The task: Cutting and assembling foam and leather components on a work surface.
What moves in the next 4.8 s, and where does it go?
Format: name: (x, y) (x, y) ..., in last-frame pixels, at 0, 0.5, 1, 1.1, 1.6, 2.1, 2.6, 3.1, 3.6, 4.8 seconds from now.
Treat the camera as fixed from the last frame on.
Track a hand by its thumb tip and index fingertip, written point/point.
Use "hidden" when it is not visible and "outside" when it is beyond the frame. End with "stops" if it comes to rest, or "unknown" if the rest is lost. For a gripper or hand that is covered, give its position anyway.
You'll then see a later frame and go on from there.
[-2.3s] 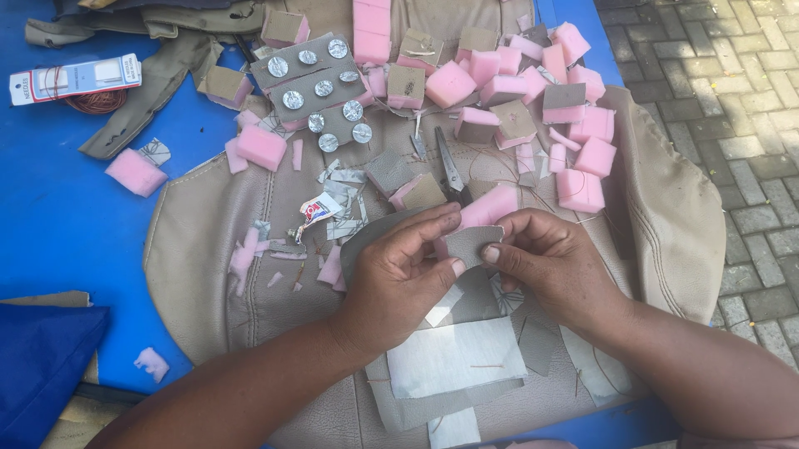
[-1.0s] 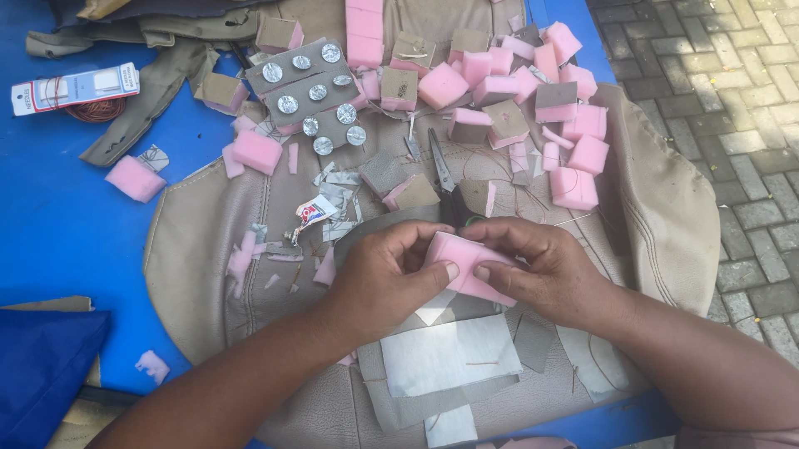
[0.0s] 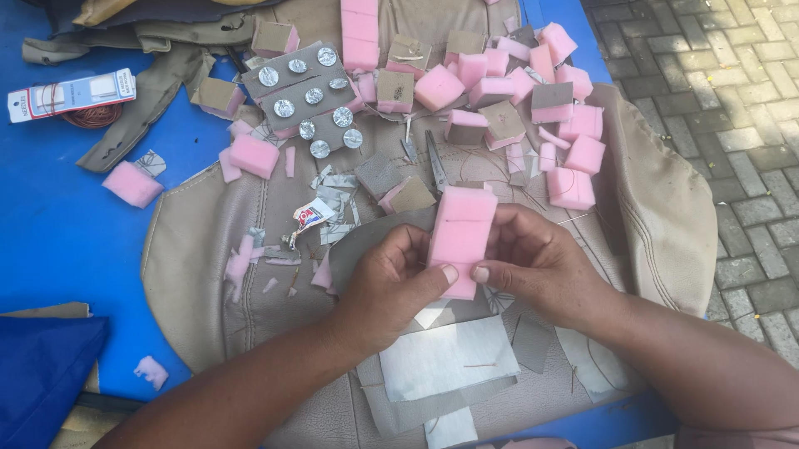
long pink foam block: (461, 242) (456, 246) (454, 247) (452, 247) (445, 245) (432, 241) (400, 217) (399, 213) (396, 207) (359, 185)
black-handled scissors: (439, 177) (439, 177) (439, 177) (439, 177) (439, 177) (439, 177) (439, 177) (453, 214) (474, 219) (466, 227)
left hand: (450, 267)/(444, 249) (452, 263)/(454, 258) (435, 273)/(458, 251) (436, 269)/(460, 246) (447, 268)/(454, 245) (454, 272)/(456, 247) (425, 248)/(417, 223) (423, 241)/(415, 216) (420, 234)/(414, 209) (385, 205)/(374, 174)
right hand: (467, 274)/(457, 222) (457, 274)/(451, 214) (457, 274)/(449, 216) (455, 275)/(448, 217) (460, 274)/(452, 221) (468, 286)/(473, 225) (451, 271)/(462, 225) (479, 244)/(483, 232) (512, 253)/(517, 236) (491, 293)/(525, 259)

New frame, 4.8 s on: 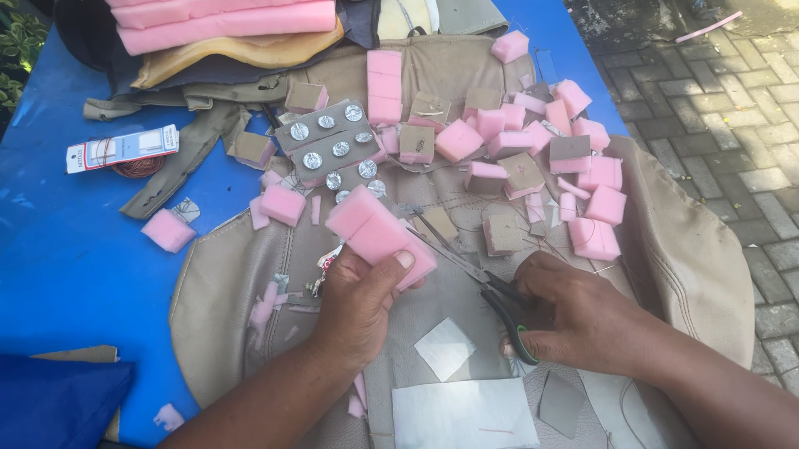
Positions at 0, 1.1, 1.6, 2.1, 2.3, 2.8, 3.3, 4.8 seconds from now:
long pink foam block: (380, 236) (374, 232) (384, 237) (385, 238) (384, 236) (387, 238) (393, 244) (397, 251)
black-handled scissors: (484, 281) (478, 285) (480, 290) (480, 291) (477, 292) (480, 296) stops
left hand: (404, 256)/(393, 224) (399, 257)/(394, 226) (408, 264)/(403, 227) (410, 264)/(405, 229) (412, 261)/(404, 235) (417, 266)/(410, 242) (421, 273)/(419, 249) (421, 282)/(420, 257)
right hand: (511, 346)/(545, 312) (511, 351)/(536, 314) (501, 360)/(536, 320) (486, 363)/(521, 330) (478, 350)/(504, 321) (477, 350)/(502, 320) (475, 356)/(500, 322) (476, 356)/(497, 329)

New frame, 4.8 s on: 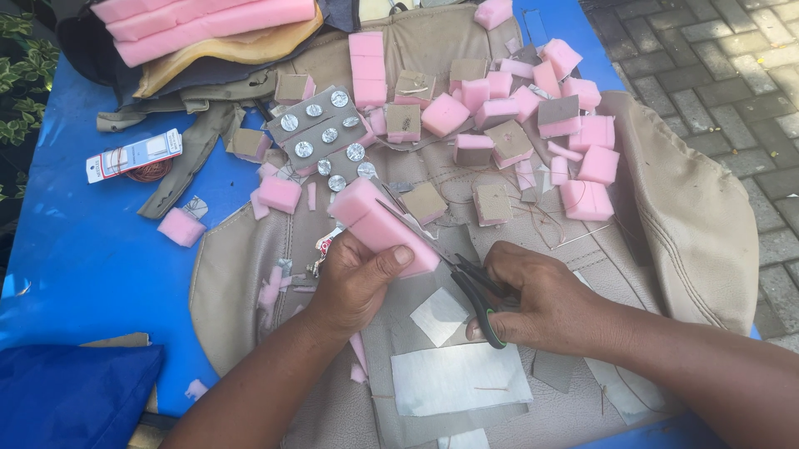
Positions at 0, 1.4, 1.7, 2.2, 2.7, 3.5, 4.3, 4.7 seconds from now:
long pink foam block: (383, 227) (386, 229) (388, 234) (391, 238) (393, 241) (398, 242) stops
left hand: (408, 254)/(406, 230) (408, 262)/(413, 235) (414, 266)/(418, 240) (414, 269)/(413, 247) (411, 272)/(419, 244) (413, 275)/(420, 253) (417, 282)/(425, 256) (413, 282)/(422, 254)
right hand: (464, 319)/(488, 294) (461, 326)/(479, 296) (473, 347)/(497, 306) (476, 351)/(495, 307) (461, 334)/(478, 297) (461, 339)/(475, 300) (461, 336)/(474, 306) (466, 343)/(472, 310)

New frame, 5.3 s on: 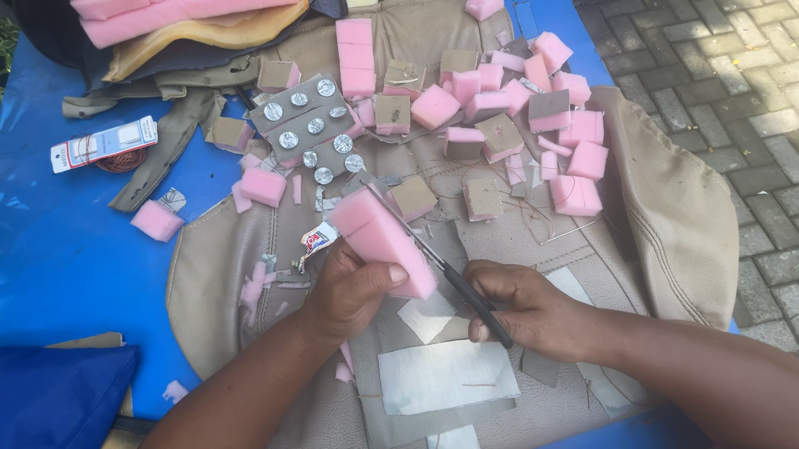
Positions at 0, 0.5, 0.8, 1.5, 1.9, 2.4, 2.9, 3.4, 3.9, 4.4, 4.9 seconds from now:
long pink foam block: (381, 242) (395, 298) (412, 310) (454, 328) (462, 326) (462, 275) (449, 279) (451, 283) (447, 287) (445, 283) (448, 298)
small grey leather patch: hidden hidden (434, 262) (455, 272) (458, 276) (460, 259) (454, 261) (456, 274) (452, 272) (454, 270) (459, 281)
black-handled scissors: (444, 267) (528, 167) (463, 243) (448, 250) stops
left hand: (397, 274)/(405, 242) (398, 345)/(426, 322) (442, 315)/(426, 284) (456, 289)/(460, 305) (472, 302)/(469, 309) (451, 284)/(448, 233) (448, 276)/(451, 250) (446, 288)/(440, 265) (440, 283)/(431, 261) (441, 285)/(440, 244) (448, 301)/(455, 243)
right hand: (464, 321)/(470, 319) (551, 225)/(531, 262) (486, 284)/(508, 235) (496, 281)/(499, 286) (477, 309)/(465, 276) (483, 280)/(481, 211) (474, 280)/(460, 231) (472, 272)/(463, 248) (462, 265)/(462, 255) (463, 259)/(465, 252) (466, 272)/(468, 268)

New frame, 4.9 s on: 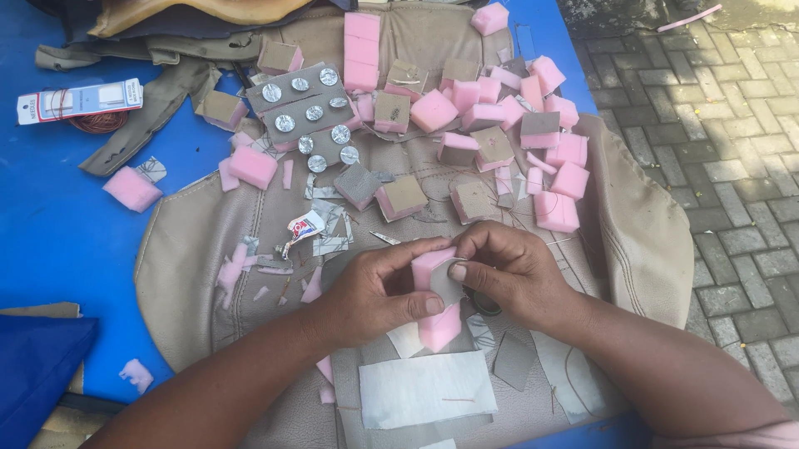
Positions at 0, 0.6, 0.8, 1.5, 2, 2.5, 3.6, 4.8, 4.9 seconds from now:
long pink foam block: (436, 297) (439, 309) (439, 305) (432, 289) (366, 227) (336, 200) (368, 220) (379, 232) (379, 232)
small grey leather patch: (448, 282) (452, 288) (450, 282) (427, 276) (349, 208) (312, 181) (350, 205) (363, 219) (362, 219)
black-handled scissors: (431, 253) (431, 253) (431, 253) (436, 257) (440, 260) (452, 248) (430, 236) (426, 243) (426, 243)
left hand: (437, 300)/(447, 245) (440, 313)/(453, 255) (442, 300)/(455, 246) (431, 286)/(425, 271) (365, 212)/(357, 195) (331, 185)/(318, 162) (366, 210)/(356, 186) (370, 231)/(363, 210) (369, 222)/(362, 202)
right hand: (455, 273)/(457, 270) (455, 275)/(459, 267) (453, 275)/(461, 265) (451, 274)/(452, 252) (495, 297)/(499, 244) (494, 279)/(499, 258) (450, 307)/(471, 265) (436, 302)/(459, 269) (437, 296)/(462, 273)

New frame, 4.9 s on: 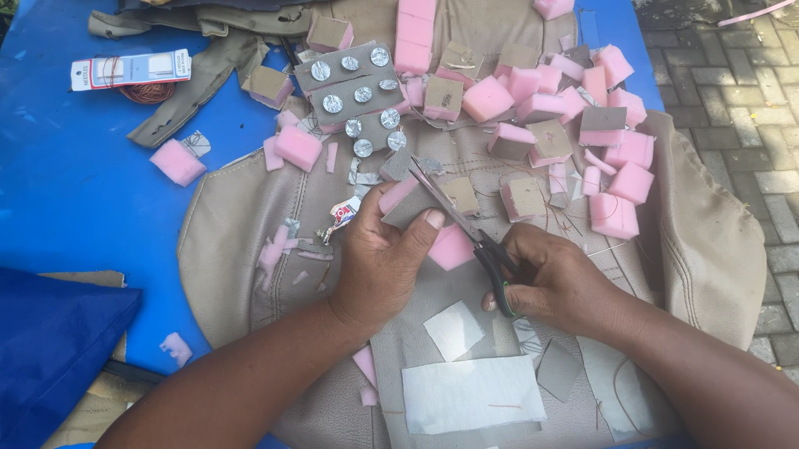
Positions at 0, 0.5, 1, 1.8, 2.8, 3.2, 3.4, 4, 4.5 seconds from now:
long pink foam block: (429, 224) (428, 222) (435, 226) (459, 232) (493, 268) (499, 268) (501, 269) (478, 276) (502, 268)
small grey leather patch: (412, 210) (411, 207) (419, 209) (427, 224) (474, 266) (479, 270) stops
black-handled scissors: (477, 239) (480, 235) (485, 231) (521, 244) (500, 232) stops
left hand: (421, 214)/(412, 191) (421, 214)/(411, 189) (425, 217)/(418, 192) (444, 227)/(424, 187) (465, 253)/(477, 236) (462, 249)/(473, 234) (461, 250)/(472, 235) (462, 257)/(467, 259) (467, 256)/(469, 237)
right hand: (482, 295)/(508, 272) (480, 298)/(504, 261) (486, 281)/(509, 264) (524, 266)/(540, 227) (496, 290)/(486, 251) (501, 298)/(499, 233) (497, 297)/(495, 246) (498, 279)/(501, 278) (486, 305)/(504, 255)

